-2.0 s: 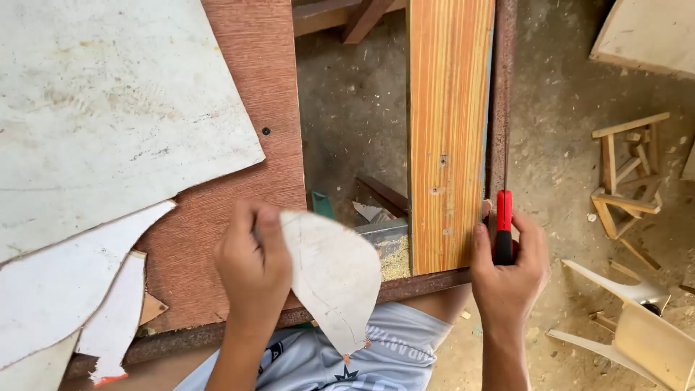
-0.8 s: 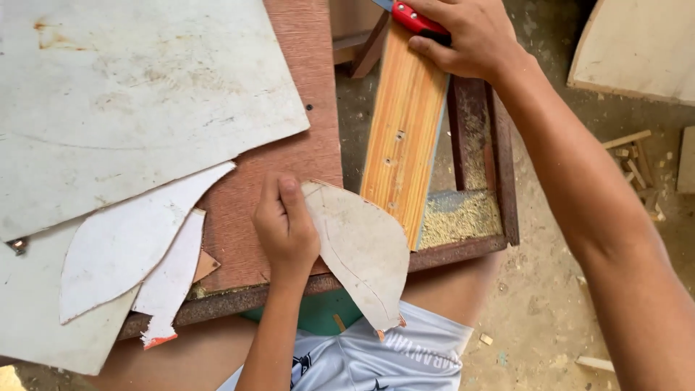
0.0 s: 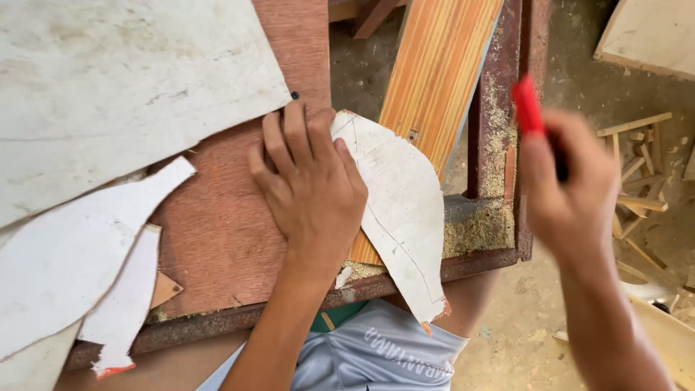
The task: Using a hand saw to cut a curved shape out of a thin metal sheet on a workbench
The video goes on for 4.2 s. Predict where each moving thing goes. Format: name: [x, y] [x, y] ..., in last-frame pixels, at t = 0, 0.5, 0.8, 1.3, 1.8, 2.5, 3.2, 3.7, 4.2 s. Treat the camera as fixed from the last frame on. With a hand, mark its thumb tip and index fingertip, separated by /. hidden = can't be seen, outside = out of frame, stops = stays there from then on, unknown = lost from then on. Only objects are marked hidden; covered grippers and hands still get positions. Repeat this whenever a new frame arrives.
hand saw with red and black handle: [526, 96] [417, 251] [405, 257] [402, 257] [406, 256] [368, 179] [387, 202] [380, 205] [367, 183]
white curved sheet piece with pencil lines: [399, 201] [399, 192] [399, 193] [398, 189] [398, 192] [398, 172] [396, 176] [392, 178] [388, 168]
left hand: [336, 143]/[326, 115] [335, 134]/[326, 118] [334, 134]/[331, 113] [330, 135]/[328, 119] [327, 139]/[325, 107] [327, 137]/[325, 109] [329, 129]/[326, 117] stops
right hand: [523, 145]/[516, 134] [425, 312]/[439, 260] [411, 319]/[425, 265] [409, 319]/[422, 262] [411, 324]/[424, 263] [369, 236]/[378, 181] [391, 259]/[406, 204] [386, 264]/[400, 207] [371, 241]/[383, 186]

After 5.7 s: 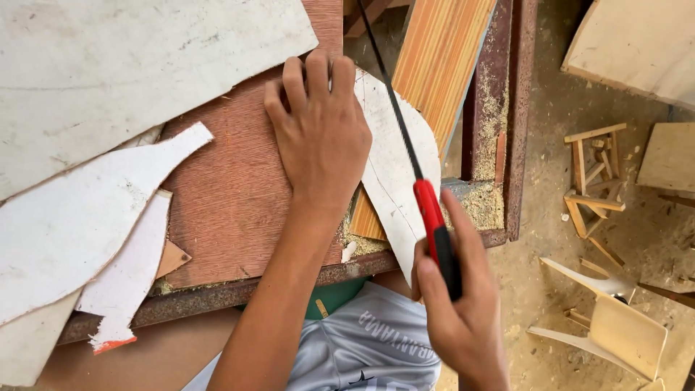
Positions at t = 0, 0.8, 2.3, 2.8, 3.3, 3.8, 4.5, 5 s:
hand saw with red and black handle: [422, 188] [417, 212] [397, 189] [393, 161] [387, 138] [373, 63] [408, 177] [388, 123]
white curved sheet piece with pencil lines: [399, 157] [396, 161] [393, 148] [393, 141] [396, 140] [371, 135] [394, 154] [387, 148]
left hand: [337, 95]/[340, 68] [393, 162]/[343, 81] [405, 189]/[344, 81] [407, 189]/[343, 81] [378, 148]/[343, 75] [362, 135]/[348, 77] [414, 193]/[348, 78] [365, 147]/[345, 78]
right hand: [424, 258]/[444, 194] [423, 284]/[444, 226] [403, 264]/[413, 206] [394, 227]/[407, 168] [385, 199]/[403, 142] [374, 117]/[384, 66] [413, 240]/[423, 180] [391, 185]/[402, 127]

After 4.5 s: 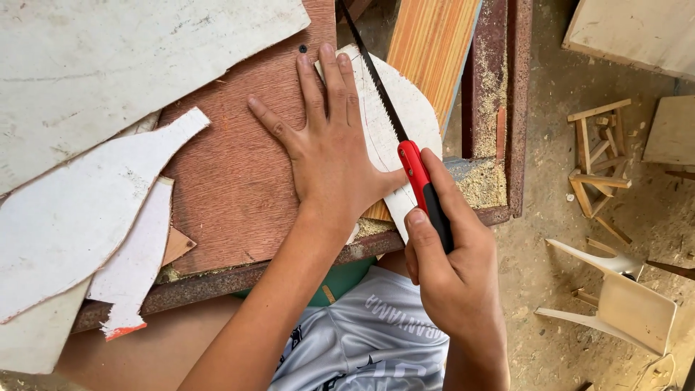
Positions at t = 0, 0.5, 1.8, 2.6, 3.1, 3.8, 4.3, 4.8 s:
hand saw with red and black handle: [407, 149] [384, 94] [400, 132] [387, 42] [402, 127] [398, 132] [384, 72] [429, 38]
white curved sheet piece with pencil lines: [393, 130] [386, 125] [390, 129] [377, 116] [390, 131] [391, 126] [393, 134] [395, 144]
left hand: [415, 169]/[343, 53] [363, 125]/[339, 54] [416, 164]/[341, 55] [386, 145]/[343, 54] [417, 175]/[344, 56] [414, 165]/[345, 55] [415, 172]/[343, 56] [420, 171]/[343, 51]
right hand: [414, 212]/[422, 152] [390, 158]/[399, 98] [406, 196]/[417, 132] [388, 104]/[390, 38] [405, 186]/[409, 122] [407, 203]/[412, 131] [412, 118]/[396, 74] [447, 105]/[452, 34]

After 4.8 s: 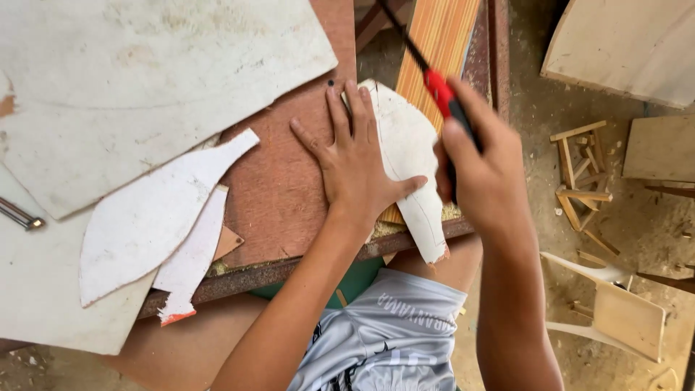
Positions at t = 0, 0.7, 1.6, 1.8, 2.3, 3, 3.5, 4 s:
hand saw with red and black handle: [433, 78] [448, 185] [446, 184] [450, 178] [451, 173] [450, 168] [463, 166] [503, 173]
white curved sheet piece with pencil lines: [404, 157] [424, 152] [432, 162] [432, 162] [439, 147] [444, 143] [447, 146] [434, 133]
left hand: [424, 180]/[363, 86] [407, 151]/[369, 86] [389, 153]/[368, 118] [401, 209]/[378, 168] [441, 219]/[375, 170] [365, 206]/[334, 150] [409, 140]/[373, 117] [379, 100]/[359, 98]
right hand: [448, 125]/[449, 75] [462, 242]/[460, 192] [464, 237]/[463, 193] [468, 227]/[463, 185] [466, 220]/[459, 175] [469, 214]/[462, 173] [490, 215]/[476, 173] [520, 227]/[519, 180]

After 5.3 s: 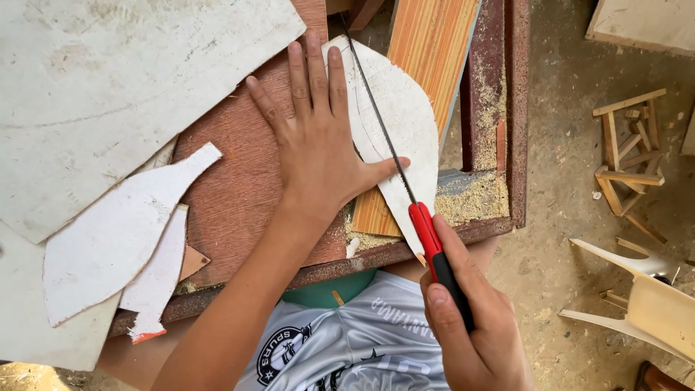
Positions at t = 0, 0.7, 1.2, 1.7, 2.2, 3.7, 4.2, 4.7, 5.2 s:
hand saw with red and black handle: [418, 210] [405, 188] [383, 149] [366, 80] [385, 130] [380, 8] [399, 6] outside outside
white curved sheet piece with pencil lines: [396, 125] [391, 127] [386, 123] [371, 120] [383, 122] [389, 140] [390, 137] [394, 140] [398, 141]
left hand: [412, 160]/[334, 44] [405, 160]/[329, 46] [402, 150]/[328, 48] [384, 142]/[329, 46] [406, 151]/[328, 45] [409, 157]/[332, 47] stops
right hand: [437, 289]/[438, 219] [420, 256]/[423, 191] [396, 210]/[401, 153] [379, 126]/[383, 77] [395, 191]/[403, 136] [349, 26]/[371, 19] [364, 12]/outside [359, 33]/[378, 4] [457, 68]/[466, 29]

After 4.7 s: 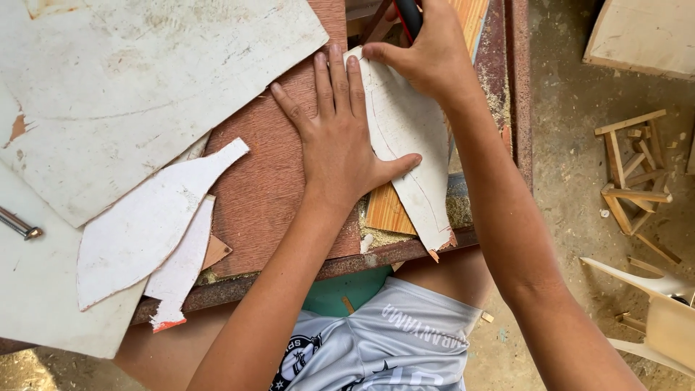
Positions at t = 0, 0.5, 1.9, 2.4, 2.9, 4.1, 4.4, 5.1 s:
hand saw with red and black handle: [405, 13] [463, 4] [413, 185] [414, 157] [405, 141] [400, 122] [416, 158] [386, 92]
white curved sheet piece with pencil lines: [408, 136] [410, 135] [411, 131] [408, 125] [403, 127] [408, 117] [405, 127] [398, 117]
left hand: [420, 155]/[353, 54] [421, 157]/[354, 52] [408, 170]/[355, 55] [420, 173]/[353, 55] [423, 173]/[353, 53] [422, 174]/[367, 100] [421, 175]/[364, 93] [394, 154]/[368, 95]
right hand: [375, 45]/[392, 19] [465, 70]/[471, 37] [424, 264]/[428, 194] [420, 225]/[424, 164] [416, 199]/[421, 144] [412, 186]/[413, 133] [429, 216]/[431, 161] [395, 134]/[397, 92]

